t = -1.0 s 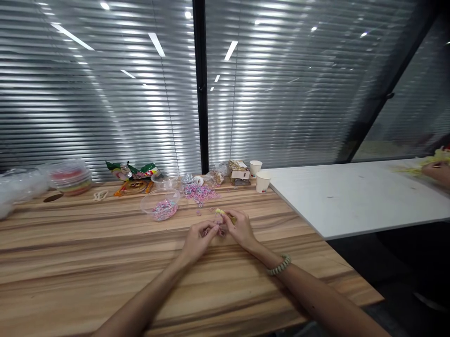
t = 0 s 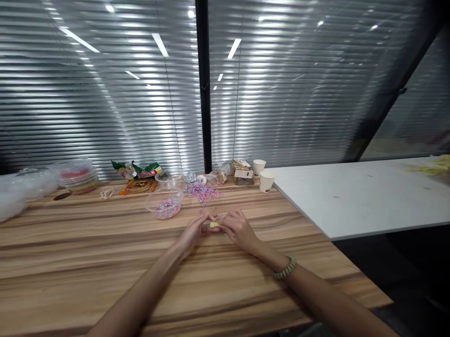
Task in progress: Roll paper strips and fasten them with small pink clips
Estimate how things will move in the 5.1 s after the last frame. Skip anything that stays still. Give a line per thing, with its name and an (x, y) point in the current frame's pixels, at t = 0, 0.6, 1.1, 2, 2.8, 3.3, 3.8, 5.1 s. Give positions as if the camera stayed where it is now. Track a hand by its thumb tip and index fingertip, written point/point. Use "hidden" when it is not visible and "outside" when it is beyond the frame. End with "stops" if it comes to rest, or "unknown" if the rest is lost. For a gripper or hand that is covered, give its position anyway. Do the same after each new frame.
yellow rolled paper strip: (214, 225) (221, 224) (224, 224) (223, 223) (223, 217) (232, 209) hidden (224, 218)
small pink fastening band: hidden hidden hidden hidden hidden (208, 231) (209, 227) (212, 221)
left hand: (209, 214)/(213, 222) (218, 226)/(216, 219) (217, 223)/(217, 223) (216, 225)/(211, 222) (219, 227)/(220, 221) (208, 221)/(208, 220) (211, 228)/(211, 230) (214, 220)/(218, 216)
right hand: (224, 229)/(216, 223) (221, 226)/(216, 223) (220, 226)/(217, 223) (219, 224)/(217, 222) (225, 214)/(217, 214) (230, 206)/(224, 210) unknown

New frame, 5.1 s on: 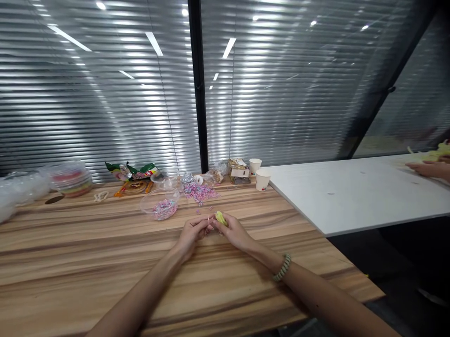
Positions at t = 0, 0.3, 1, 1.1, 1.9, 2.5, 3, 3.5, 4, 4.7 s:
yellow rolled paper strip: (220, 218) (218, 221) (212, 226) (210, 224) (210, 223) (219, 211) (210, 224) stops
small pink fastening band: (209, 221) (207, 219) (210, 223) (209, 223) (212, 221) (218, 219) (206, 224) (206, 224) (209, 219) hidden
left hand: (210, 220)/(215, 216) (210, 221)/(210, 214) (210, 226)/(212, 226) (209, 224)/(210, 225) (215, 227)/(213, 221) (216, 229)/(219, 232) (207, 218)/(208, 223) (208, 218)/(212, 220) (210, 221)/(210, 213) (208, 218)/(209, 226)

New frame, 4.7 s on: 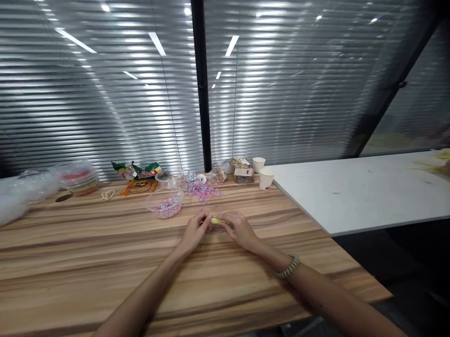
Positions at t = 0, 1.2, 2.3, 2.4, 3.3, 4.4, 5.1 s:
left hand: (212, 216)/(212, 224) (209, 214)/(209, 214) (214, 221)/(213, 218) (215, 221)/(214, 219) (213, 220)/(214, 217) (214, 221)/(213, 215) (209, 216)/(207, 214)
right hand: (222, 225)/(216, 220) (224, 215)/(222, 210) (220, 224)/(215, 218) (220, 224)/(214, 219) (222, 219)/(220, 220) (223, 219)/(221, 220) (224, 217)/(219, 212)

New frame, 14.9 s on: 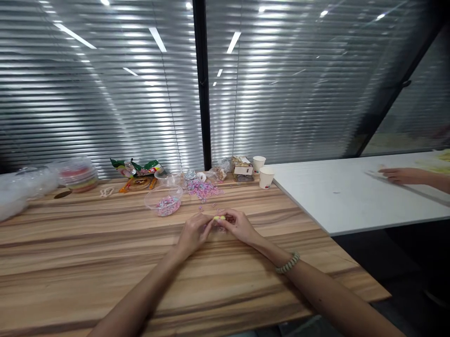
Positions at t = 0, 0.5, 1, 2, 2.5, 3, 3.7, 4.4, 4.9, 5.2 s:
yellow rolled paper strip: (218, 219) (219, 218) (217, 218) (207, 222) (212, 227) (202, 210) (2, 250) hidden hidden hidden
beige paper strip bundle: hidden (319, 180) (319, 180) (315, 179) (313, 181) (279, 190) (229, 202) (222, 203) (215, 216) (215, 217)
left hand: (212, 224)/(218, 221) (212, 224)/(218, 220) (213, 222)/(215, 221) (211, 221)/(210, 224) (214, 224)/(215, 225) (204, 212)/(205, 206) unknown
right hand: (221, 221)/(216, 219) (220, 220)/(216, 219) (220, 221)/(214, 220) (312, 186)/(315, 180) (310, 184)/(311, 187) (283, 194)/(281, 193) (233, 207)/(230, 197) (229, 205)/(225, 201) (221, 215)/(217, 214) (220, 219)/(217, 213)

